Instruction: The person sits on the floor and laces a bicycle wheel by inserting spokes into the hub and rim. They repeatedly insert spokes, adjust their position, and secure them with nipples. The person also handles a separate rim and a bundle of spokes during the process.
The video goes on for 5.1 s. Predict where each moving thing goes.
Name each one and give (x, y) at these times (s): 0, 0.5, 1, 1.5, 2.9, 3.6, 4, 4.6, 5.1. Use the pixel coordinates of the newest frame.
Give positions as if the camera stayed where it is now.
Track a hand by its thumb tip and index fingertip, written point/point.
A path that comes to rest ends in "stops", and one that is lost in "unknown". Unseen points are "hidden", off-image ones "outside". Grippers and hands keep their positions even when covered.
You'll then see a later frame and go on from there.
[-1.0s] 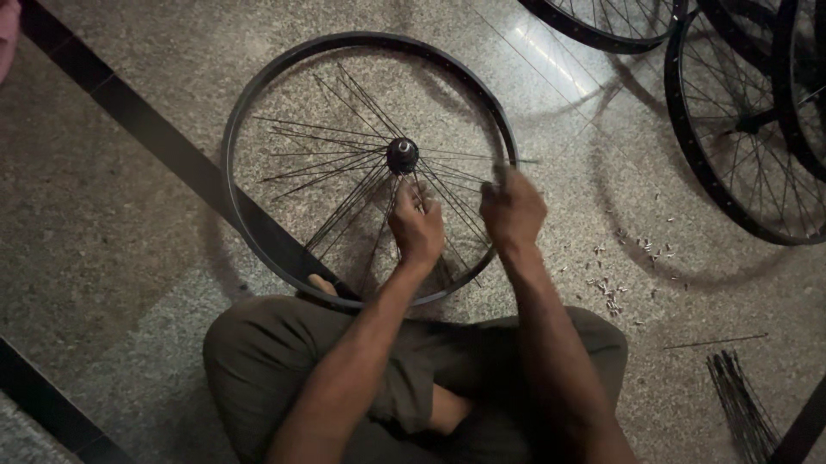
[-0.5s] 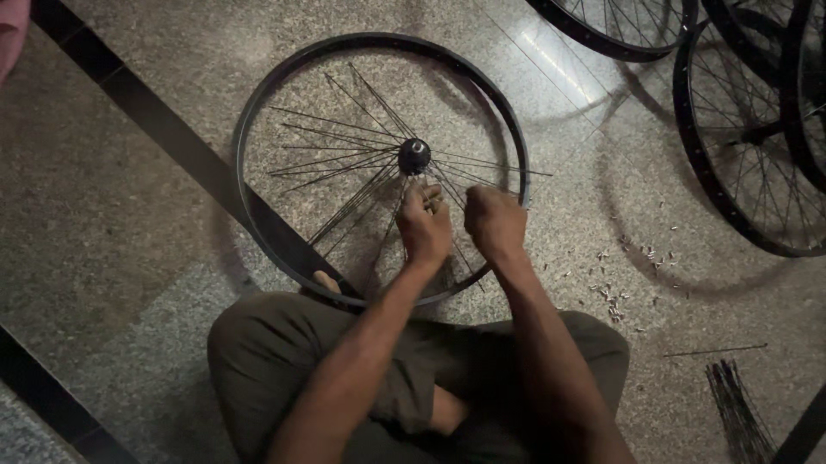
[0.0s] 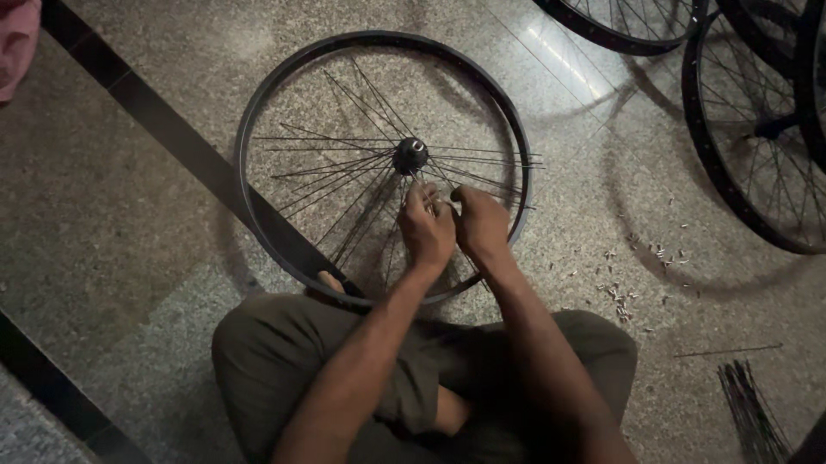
partly laced black bicycle wheel: (386, 166) (385, 163) (384, 162) (383, 164) (387, 161) (389, 155) (401, 165) (405, 157) (406, 158)
left hand: (439, 200)/(428, 181) (439, 199)/(428, 179) (430, 191)/(426, 177) (428, 191)/(430, 184) (436, 210)/(436, 205) (463, 250)/(458, 258) (466, 245)/(456, 257) (462, 249)/(452, 261) (453, 246)/(452, 253)
right hand: (448, 203)/(458, 197) (462, 175)/(469, 182) (460, 149)/(462, 154) (450, 241)/(458, 241) (458, 230)/(455, 239) (519, 237)/(511, 226) (526, 247)/(520, 245) (498, 249)/(495, 250) (512, 250)/(509, 252)

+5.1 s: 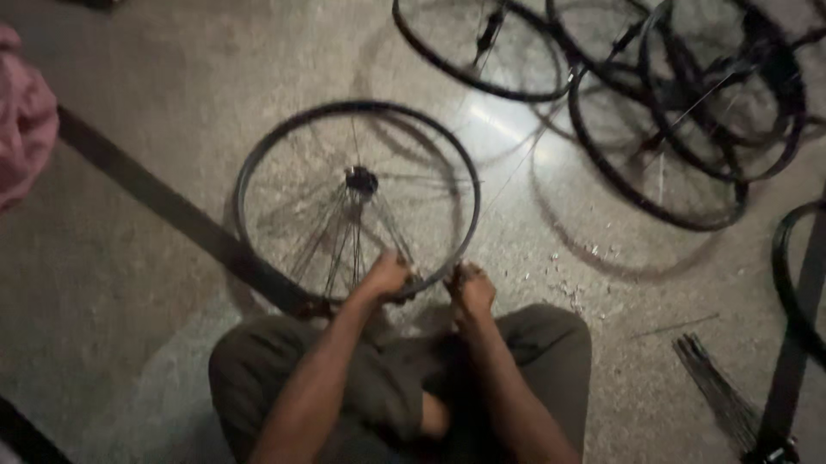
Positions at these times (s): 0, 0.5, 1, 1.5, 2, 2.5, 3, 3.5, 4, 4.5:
partly laced black bicycle wheel: (359, 200) (350, 187) (356, 189) (358, 189) (358, 191) (362, 194) (359, 191) (359, 193) (345, 183) (344, 179)
left hand: (410, 267)/(411, 273) (410, 263)/(404, 261) (417, 258)/(410, 256) (416, 263)/(409, 258) (414, 262)/(411, 259) (417, 263)/(411, 259) (417, 264)/(412, 261) (412, 258)/(407, 253) (378, 257)/(354, 237) (402, 245)/(400, 244)
right hand: (461, 261)/(459, 264) (419, 293)/(419, 287) (424, 283)/(422, 279) (433, 277)/(424, 283) (433, 279)/(424, 284) (429, 280)/(425, 282) (427, 280)/(424, 276) (444, 273)/(440, 271) (452, 258)/(448, 256) (439, 258)/(432, 256)

